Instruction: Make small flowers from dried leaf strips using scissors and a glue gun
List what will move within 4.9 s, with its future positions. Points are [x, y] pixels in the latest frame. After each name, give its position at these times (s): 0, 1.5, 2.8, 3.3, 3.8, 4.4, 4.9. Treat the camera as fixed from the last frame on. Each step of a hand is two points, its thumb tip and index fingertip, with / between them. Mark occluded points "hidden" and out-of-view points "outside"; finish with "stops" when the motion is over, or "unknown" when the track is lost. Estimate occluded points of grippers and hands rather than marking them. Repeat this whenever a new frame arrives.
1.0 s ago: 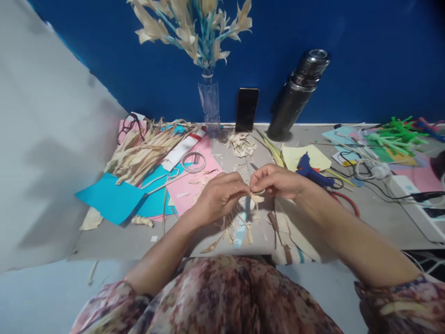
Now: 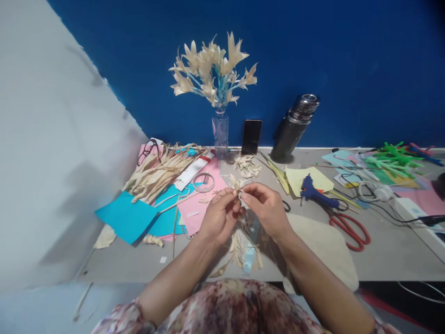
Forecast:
small dried-leaf flower: [238, 186] [250, 188] [235, 194] [235, 199] [234, 196] [235, 196] [239, 201]
left hand: [240, 192]/[235, 197] [245, 198]/[244, 198] [229, 197]/[234, 196] [233, 195]/[226, 196] [228, 195]/[235, 196] [235, 197]/[236, 203] [239, 200]/[242, 205]
right hand: [242, 193]/[241, 194] [251, 194]/[248, 201] [237, 207]/[229, 195] [237, 216]/[230, 201] [235, 214]/[228, 205] [250, 187]/[247, 194] [241, 195]/[244, 199]

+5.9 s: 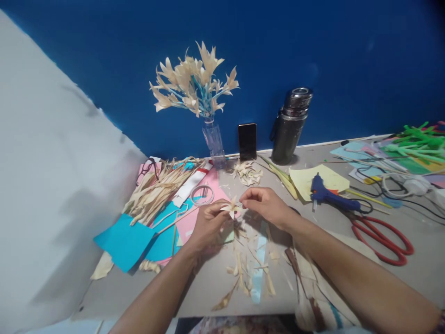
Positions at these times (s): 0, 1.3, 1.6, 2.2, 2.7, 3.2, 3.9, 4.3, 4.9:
small dried-leaf flower: [233, 208] [231, 209] [237, 199] [231, 209] [230, 208] [228, 204] [224, 200] [228, 205] [207, 193]
left hand: [235, 211]/[237, 216] [237, 217]/[231, 207] [237, 217]/[231, 207] [235, 214]/[233, 218] [235, 213]/[231, 220] [227, 209]/[224, 212] [227, 206]/[220, 208] [227, 210]/[223, 211] [216, 198]/[213, 200]
right hand: [241, 204]/[242, 205] [232, 216]/[237, 218] [234, 208]/[237, 212] [232, 217]/[236, 219] [230, 220]/[235, 221] [230, 218]/[234, 220] [231, 226]/[233, 227] [228, 226]/[234, 229] [261, 186]/[266, 194]

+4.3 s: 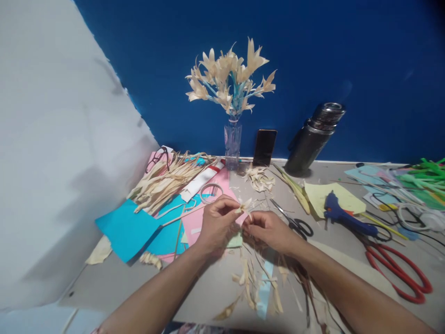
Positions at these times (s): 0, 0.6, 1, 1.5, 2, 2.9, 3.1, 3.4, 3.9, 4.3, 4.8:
small dried-leaf flower: [245, 207] [223, 191] [226, 192] [229, 195] [231, 195] [220, 192] [220, 190] [219, 190] [218, 190] [219, 190] [222, 191]
thin wire stem: hidden hidden hidden hidden hidden [256, 204] [249, 222] [242, 210] [240, 207] [240, 212] [238, 217]
left hand: [243, 212]/[241, 212] [233, 198]/[228, 199] [235, 200]/[230, 202] [237, 203]/[232, 204] [239, 203]/[233, 202] [229, 196]/[228, 195] [229, 196]/[228, 194] [224, 192]/[225, 193] [226, 194]/[226, 193] [228, 196]/[227, 193] [231, 198]/[229, 197]
right hand: [242, 229]/[247, 233] [279, 193]/[282, 202] [276, 211]/[276, 212] [274, 213]/[275, 214] [274, 216]/[271, 209] [264, 203]/[264, 203] [256, 216]/[257, 220] [252, 220]/[251, 226] [251, 221]/[251, 228] [249, 225]/[249, 231] [245, 228]/[246, 237]

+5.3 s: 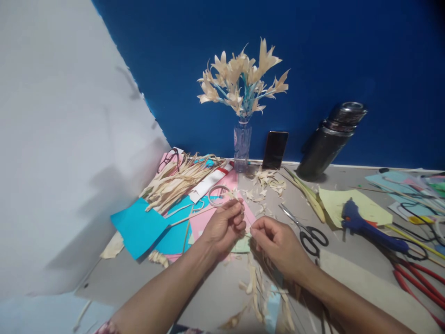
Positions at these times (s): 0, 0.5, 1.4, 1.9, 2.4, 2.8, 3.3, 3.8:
small dried-leaf flower: [233, 195] [234, 194] [222, 186] [270, 220] [292, 167] [301, 144] [296, 143] [279, 151]
thin wire stem: [247, 220] [247, 218] [242, 222] [261, 204] [277, 189] [283, 178] [281, 178] [273, 187]
left hand: [244, 205]/[240, 202] [245, 206]/[242, 205] [241, 206]/[231, 210] [283, 233]/[285, 240] [258, 217]/[258, 228] [249, 217]/[251, 222] [252, 200]/[249, 213] [281, 159]/[285, 164]
right hand: [253, 232]/[253, 239] [252, 230]/[253, 238] [253, 232]/[253, 236] [270, 213]/[263, 214] [275, 202]/[270, 205] [278, 197]/[273, 201] [277, 199]/[272, 202] [271, 206]/[267, 211]

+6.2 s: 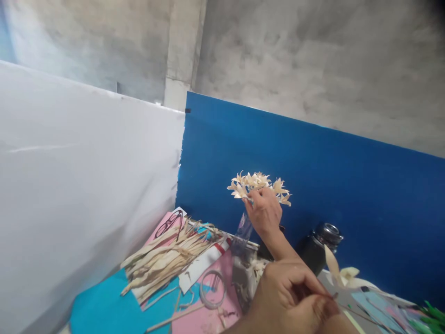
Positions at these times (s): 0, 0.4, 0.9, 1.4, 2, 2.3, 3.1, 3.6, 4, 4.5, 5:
small dried-leaf flower: [342, 278] [343, 275] [332, 263] [293, 248] [293, 274] [293, 287] [282, 299] [269, 295] [233, 242] [226, 245] [240, 257]
thin wire stem: [358, 313] [360, 307] [315, 285] [290, 273] [295, 305] hidden hidden [292, 315] [264, 284] [257, 279] [261, 311]
left hand: [356, 306]/[334, 314] [342, 304]/[334, 310] [328, 289]/[328, 298] [294, 265]/[296, 271] [306, 285]/[304, 296] [308, 298]/[303, 318] [288, 302]/[298, 306] [290, 307]/[287, 305] [248, 261]/[240, 258] [241, 261]/[233, 262] [260, 291]/[255, 286]
right hand: [246, 198]/[248, 199] [260, 201]/[260, 202] [260, 202]/[259, 201] [293, 285]/[284, 286] [290, 315]/[291, 321] [289, 314]/[290, 317] [294, 305]/[291, 310] [286, 309]/[283, 316] [285, 313]/[283, 322] [303, 295]/[295, 304] outside

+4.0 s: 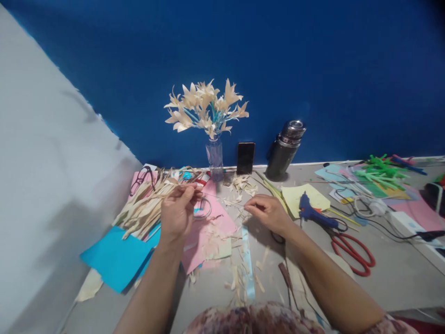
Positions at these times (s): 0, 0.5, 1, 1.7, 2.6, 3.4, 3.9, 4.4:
small dried-leaf flower: [178, 178] [177, 183] [199, 186] [203, 180] [208, 178] [212, 178] [210, 177] [232, 161]
thin wire stem: [219, 198] [217, 196] [226, 213] [225, 201] [226, 199] [227, 203] [228, 203] [239, 193]
left hand: [197, 188]/[194, 188] [195, 189]/[193, 192] [220, 203]/[219, 201] [235, 213]/[230, 214] [227, 208]/[226, 211] [235, 214]/[237, 217] [238, 219]/[238, 235] [230, 216]/[235, 219]
right hand: [246, 207]/[246, 212] [261, 191]/[256, 198] [234, 223]/[237, 228] [238, 214]/[239, 218] [237, 216]/[239, 221] [236, 217]/[238, 222] [237, 217]/[239, 221] [242, 203]/[244, 210]

